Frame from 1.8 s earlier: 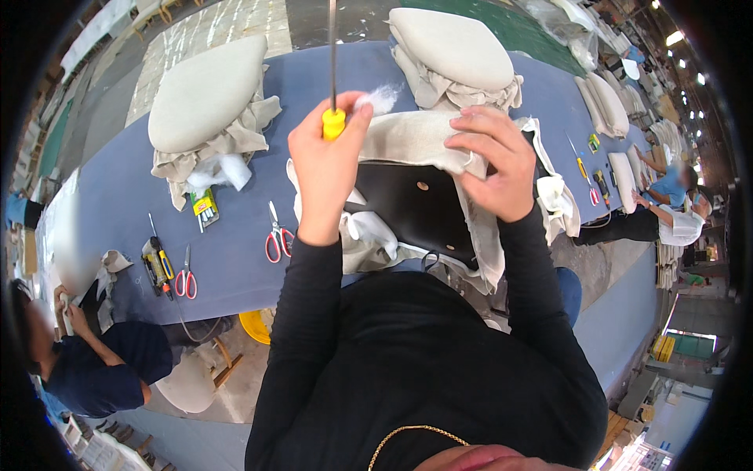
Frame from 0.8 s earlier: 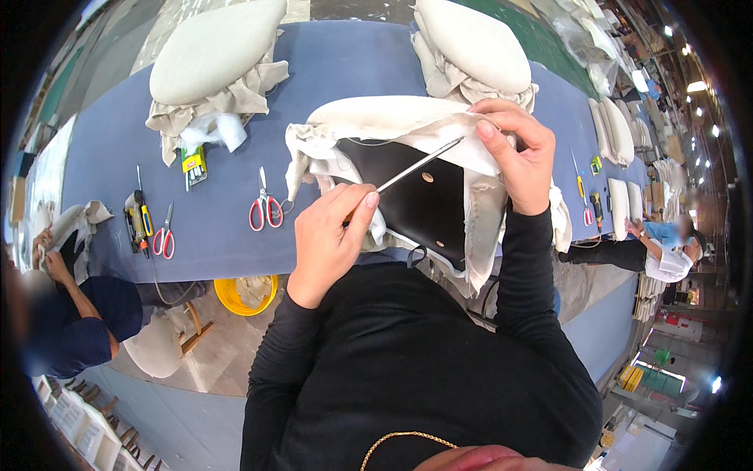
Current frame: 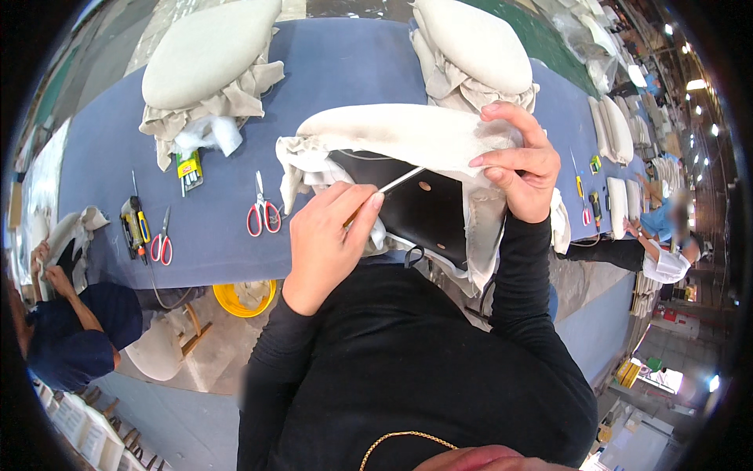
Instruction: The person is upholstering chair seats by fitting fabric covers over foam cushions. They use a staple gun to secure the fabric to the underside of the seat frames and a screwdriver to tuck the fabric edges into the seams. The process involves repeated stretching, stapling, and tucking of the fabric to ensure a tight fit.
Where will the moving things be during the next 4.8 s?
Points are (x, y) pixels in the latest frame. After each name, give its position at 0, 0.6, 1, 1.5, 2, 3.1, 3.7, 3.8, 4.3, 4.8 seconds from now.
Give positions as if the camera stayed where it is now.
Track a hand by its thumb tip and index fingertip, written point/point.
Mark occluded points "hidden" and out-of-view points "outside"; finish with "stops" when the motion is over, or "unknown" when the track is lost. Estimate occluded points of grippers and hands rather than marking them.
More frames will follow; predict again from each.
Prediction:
beige fabric-covered chair seat with black base: (400, 183) (402, 171) (393, 175) (385, 174) (406, 176) (396, 226) (397, 218) (394, 219) (397, 209) (395, 203)
yellow and blue handled screwdriver: (382, 191) (380, 197) (377, 198) (365, 195) (355, 215) (325, 282) (319, 284) (316, 287) (310, 263) (327, 263)
left hand: (378, 199)/(373, 197) (371, 202)/(366, 198) (363, 211)/(360, 209) (357, 205)/(352, 204) (344, 222)/(342, 219) (327, 283)/(323, 270) (325, 281)/(319, 271) (331, 283)/(323, 277) (308, 263)/(302, 254) (326, 266)/(322, 255)
right hand: (481, 176)/(476, 156) (484, 175)/(476, 158) (463, 123)/(459, 119) (465, 158)/(459, 144) (462, 223)/(432, 120) (448, 297)/(409, 206) (443, 287)/(409, 200) (437, 286)/(405, 200) (450, 266)/(443, 207) (444, 263)/(468, 209)

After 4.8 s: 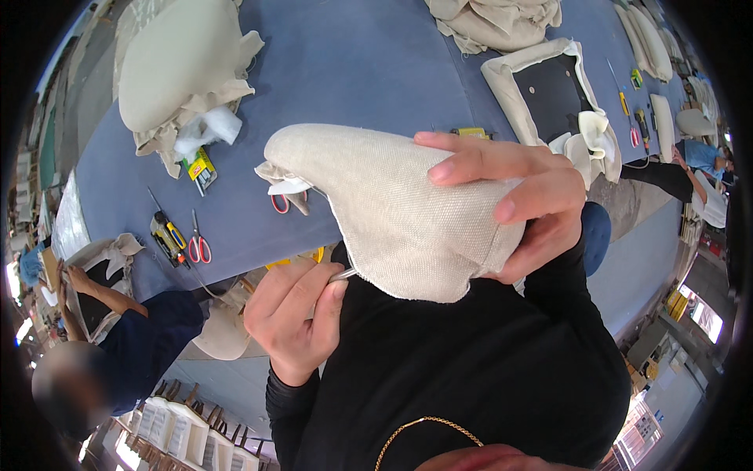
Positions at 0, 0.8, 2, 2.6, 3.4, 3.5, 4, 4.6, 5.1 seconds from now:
beige fabric-covered chair seat with black base: (398, 206) (399, 215) (391, 214) (390, 214) (385, 213) (385, 214) (397, 234) (424, 228) (424, 228)
yellow and blue handled screwdriver: (338, 277) (337, 290) (329, 290) (342, 296) (339, 298) (345, 293) (296, 353) (401, 53) (262, 104)
small tuft of white stuffing: hidden (539, 216) (522, 193) (516, 195) (506, 181) (505, 183) (490, 213) (438, 84) (336, 52)
left hand: (338, 279)/(330, 269) (341, 292)/(330, 284) (330, 292)/(320, 284) (345, 296)/(338, 289) (342, 299)/(332, 293) (348, 294)/(338, 289) (290, 354)/(281, 341) (440, 87)/(414, 86) (318, 62)/(320, 71)
right hand: (473, 262)/(493, 222) (501, 275)/(495, 211) (488, 282)/(497, 153) (480, 279)/(489, 157) (477, 272)/(462, 216) (479, 270)/(461, 220) (480, 296)/(408, 217) (465, 56)/(412, 49) (478, 57)/(457, 34)

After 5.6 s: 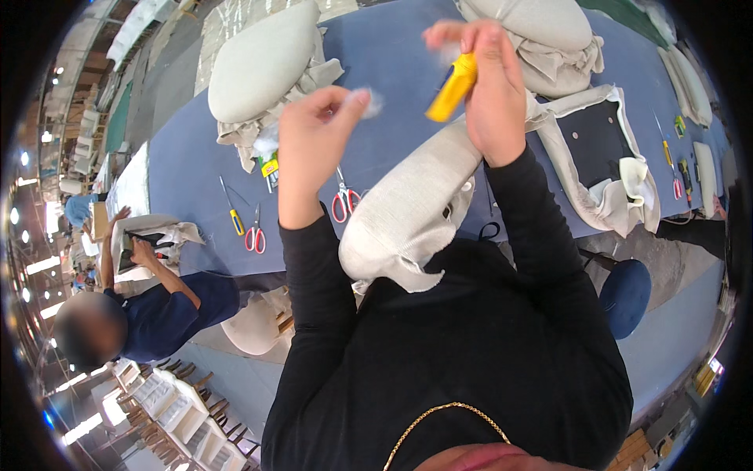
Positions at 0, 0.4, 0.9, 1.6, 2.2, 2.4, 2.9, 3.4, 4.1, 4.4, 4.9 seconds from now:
beige fabric-covered chair seat with black base: (418, 200) (418, 200) (367, 175) (372, 178) (364, 170) (367, 168) (373, 160) (370, 160) (443, 212) (456, 214) (458, 215)
yellow and blue handled screwdriver: (461, 73) (368, 51) (463, 60) (400, 147) (396, 180) (395, 186) (387, 196) (394, 193) (522, 269) (547, 281) (539, 288)
small tuft of white stuffing: (367, 102) (321, 86) (402, 49) (335, 163) (312, 163) (314, 167) (315, 169) (304, 168) hidden hidden hidden
left hand: (364, 99)/(360, 98) (313, 110)/(302, 111) (285, 154)/(285, 129) (276, 124)/(292, 128) (288, 151)/(286, 137) (284, 149)/(287, 139) (295, 150)/(300, 140) (278, 138)/(287, 129) (417, 280)/(400, 163) (431, 281)/(424, 165) (431, 278)/(427, 170)
right hand: (482, 31)/(459, 31) (318, 70)/(316, 70) (414, 47)/(403, 29) (350, 165)/(344, 152) (414, 202)/(394, 166) (423, 210)/(404, 180) (397, 214)/(382, 182) (417, 211)/(406, 186) (520, 280)/(516, 251) (537, 296)/(542, 265) (530, 301)/(534, 267)

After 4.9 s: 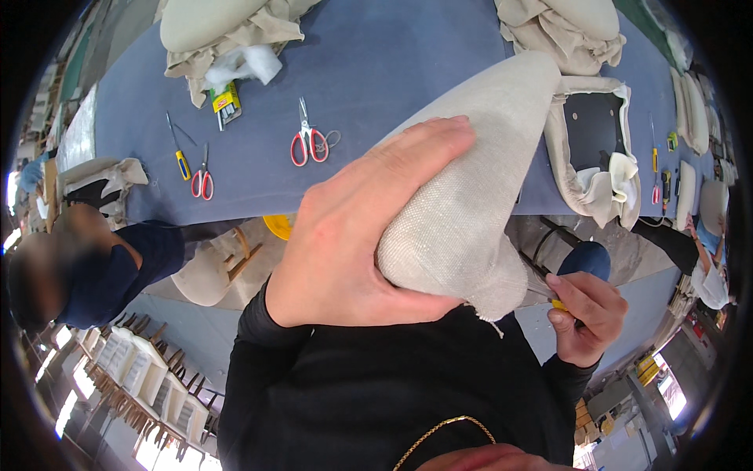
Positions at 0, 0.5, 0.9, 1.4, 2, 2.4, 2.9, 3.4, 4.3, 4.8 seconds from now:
beige fabric-covered chair seat with black base: (465, 188) (441, 189) (436, 202) (444, 205) (449, 205) (452, 198) (469, 202) (469, 195) (522, 192) (523, 192)
yellow and blue handled screwdriver: (552, 301) (559, 299) (562, 296) (560, 302) (551, 289) (550, 306) (556, 314) (610, 286) (673, 295) (653, 171)
left hand: (442, 282)/(471, 142) (453, 288)/(482, 160) (442, 298)/(487, 169) (449, 288)/(491, 169) (435, 299)/(450, 186) (444, 296)/(440, 178) (457, 300)/(464, 185) (432, 303)/(470, 230) (470, 277)/(529, 161) (472, 274)/(547, 190)
right hand: (540, 313)/(551, 276) (549, 316)/(561, 274) (549, 310)/(561, 273) (544, 316)/(561, 277) (542, 306)/(556, 267) (544, 317)/(556, 282) (540, 325)/(555, 290) (605, 308)/(588, 282) unknown

